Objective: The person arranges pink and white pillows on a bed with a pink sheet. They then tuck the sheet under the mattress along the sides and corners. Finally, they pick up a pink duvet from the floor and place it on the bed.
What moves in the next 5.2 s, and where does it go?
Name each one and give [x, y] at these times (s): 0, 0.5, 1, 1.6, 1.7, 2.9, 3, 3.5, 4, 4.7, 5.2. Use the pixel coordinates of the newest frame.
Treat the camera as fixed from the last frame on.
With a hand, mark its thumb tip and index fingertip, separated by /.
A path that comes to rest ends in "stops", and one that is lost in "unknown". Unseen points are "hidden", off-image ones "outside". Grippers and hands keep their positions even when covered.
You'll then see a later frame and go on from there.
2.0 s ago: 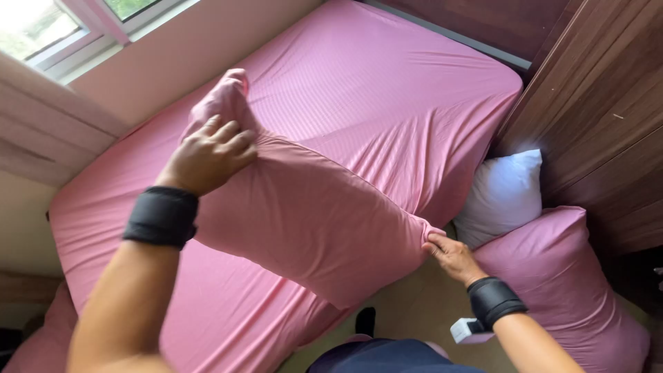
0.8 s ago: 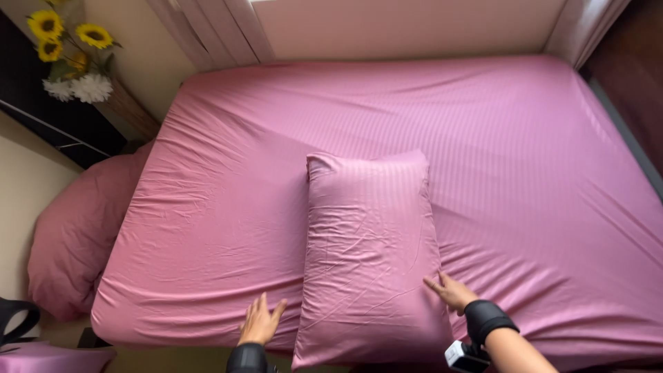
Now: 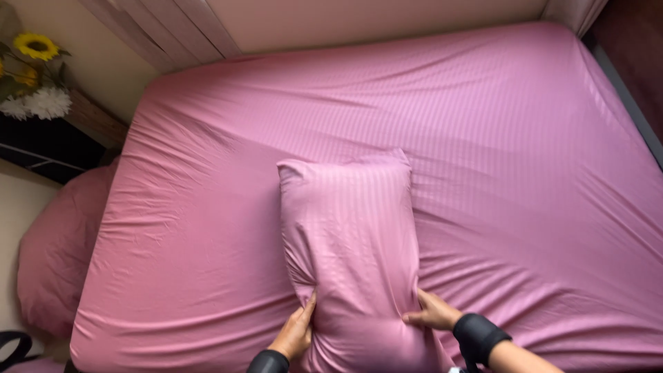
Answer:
pink pillow: [357, 264] [400, 228] [513, 106] [553, 114] stops
left hand: [307, 325]/[315, 289] [368, 293]/[381, 256] [488, 178]/[523, 161] [516, 168]/[533, 148] [496, 188]/[509, 170] outside outside outside outside outside [372, 324]/[366, 293]
right hand: [405, 318]/[405, 290] [470, 218]/[450, 208] [658, 126]/[635, 115] outside [630, 148]/[659, 109] outside outside outside outside outside outside

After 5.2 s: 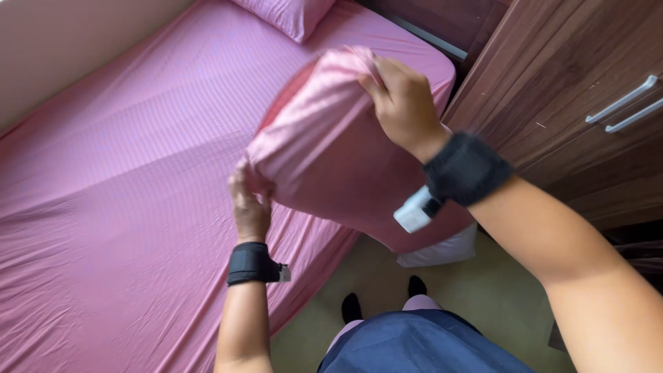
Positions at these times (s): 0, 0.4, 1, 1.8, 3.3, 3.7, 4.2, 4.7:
pink pillow: [352, 161] [323, 155] [346, 139] [341, 141] [410, 73] stops
left hand: [274, 186]/[249, 164] [264, 226]/[246, 226] [305, 184]/[291, 188] [258, 135]/[232, 125] [317, 30]/[312, 32] [291, 139]/[289, 138] [337, 153]/[339, 151] [368, 195]/[368, 193]
right hand: [360, 76]/[372, 77] [365, 127]/[372, 103] [407, 141]/[417, 110] [424, 159]/[431, 168] [403, 40]/[409, 33] [427, 171]/[428, 173] [454, 177]/[464, 167] [456, 183]/[455, 164]

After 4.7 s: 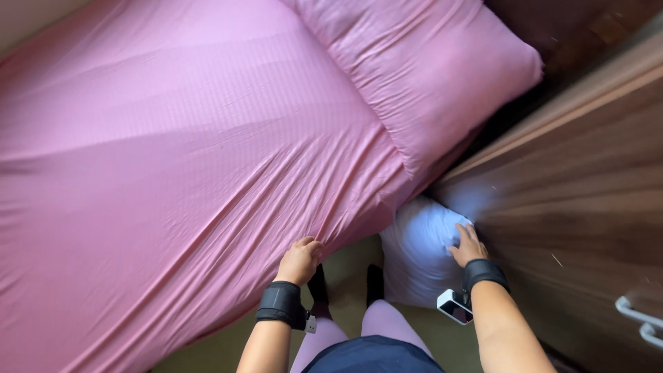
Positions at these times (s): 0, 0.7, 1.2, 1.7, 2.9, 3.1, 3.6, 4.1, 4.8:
white pillow: [423, 252] [418, 263] [409, 309] [355, 359] [325, 188] [324, 200] [324, 211] [327, 205] [420, 7]
left hand: [320, 254]/[322, 249] [278, 319]/[280, 312] [258, 333]/[261, 323] outside/[317, 347] [174, 306]/[162, 289] [194, 282]/[183, 266] [197, 225]/[201, 222] [213, 168]/[221, 163] outside
right hand: [450, 249]/[458, 222] [435, 258]/[449, 253] [412, 351]/[423, 349] outside [347, 281]/[379, 247] [377, 272]/[415, 247] [395, 251]/[416, 267] [376, 240]/[385, 250] [468, 52]/[477, 70]

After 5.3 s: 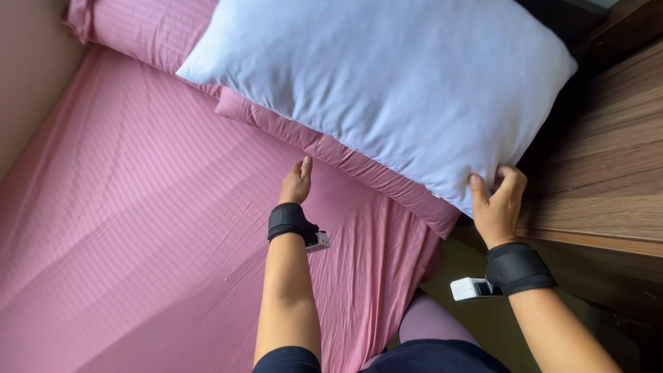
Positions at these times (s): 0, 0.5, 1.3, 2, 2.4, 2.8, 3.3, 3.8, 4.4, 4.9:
pink pillow: [342, 157] [342, 157] [349, 166] [367, 180] [367, 180] [367, 180] [367, 180] hidden hidden hidden
white pillow: [394, 83] [455, 88] [455, 88] [455, 88] [455, 88] [455, 88] hidden hidden hidden hidden
pink fitted sheet: [192, 228] [192, 228] [192, 228] [192, 228] [192, 228] [192, 228] [192, 228] [192, 228] outside outside
left hand: [308, 157]/[304, 160] [285, 153]/[265, 140] [333, 146]/[317, 113] [335, 235]/[330, 206] outside outside outside outside outside outside
right hand: [472, 177]/[497, 168] [451, 249]/[466, 242] [445, 223]/[446, 229] [464, 236]/[470, 244] [442, 306]/[451, 303] [434, 364]/[436, 353] outside outside outside outside

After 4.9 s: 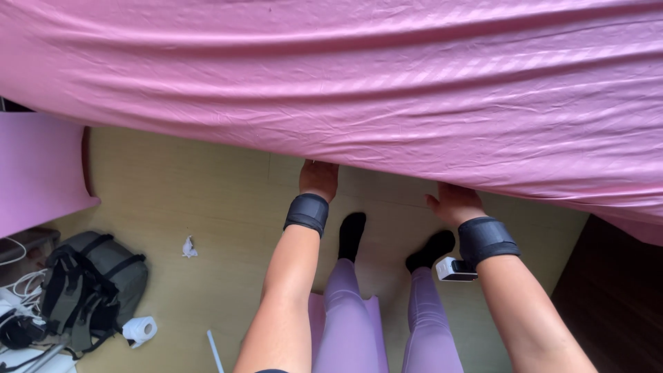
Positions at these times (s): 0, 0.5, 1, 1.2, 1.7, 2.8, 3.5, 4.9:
pink fitted sheet: [342, 83] [328, 82] [291, 51] [291, 51] [360, 9] [329, 33] [303, 51] [393, 109]
left hand: [332, 167]/[333, 151] [330, 167]/[329, 146] [277, 170]/[276, 165] [252, 164]/[245, 154] [268, 133]/[253, 127] [257, 140]/[242, 135] [256, 179]/[266, 160] [372, 182]/[373, 163]
right hand: [425, 199]/[440, 170] [412, 191]/[430, 166] [432, 210]/[432, 202] [441, 211]/[444, 207] [442, 180]/[444, 175] [349, 175]/[354, 154] [346, 172]/[351, 152] [420, 216]/[424, 186]

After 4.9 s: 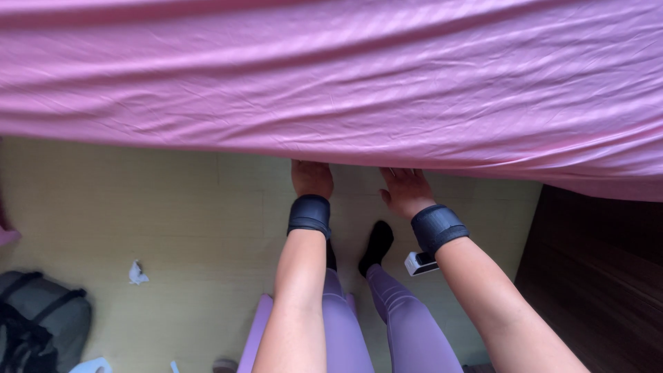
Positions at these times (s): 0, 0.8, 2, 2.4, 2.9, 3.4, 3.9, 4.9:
pink fitted sheet: [337, 81] [314, 92] [384, 91] [416, 71] [413, 72] [409, 73] [407, 83] [458, 90]
left hand: [326, 166]/[325, 145] [354, 176]/[362, 160] [394, 162]/[390, 147] [419, 166]/[429, 143] [406, 168]/[406, 155] [412, 175]/[411, 163] [415, 174]/[408, 157] [502, 203]/[505, 185]
right hand: [381, 196]/[382, 163] [376, 164]/[374, 148] [440, 188]/[434, 160] [460, 154]/[461, 139] [481, 192]/[488, 171] [478, 181]/[485, 169] [467, 192]/[466, 176] [516, 205]/[523, 187]

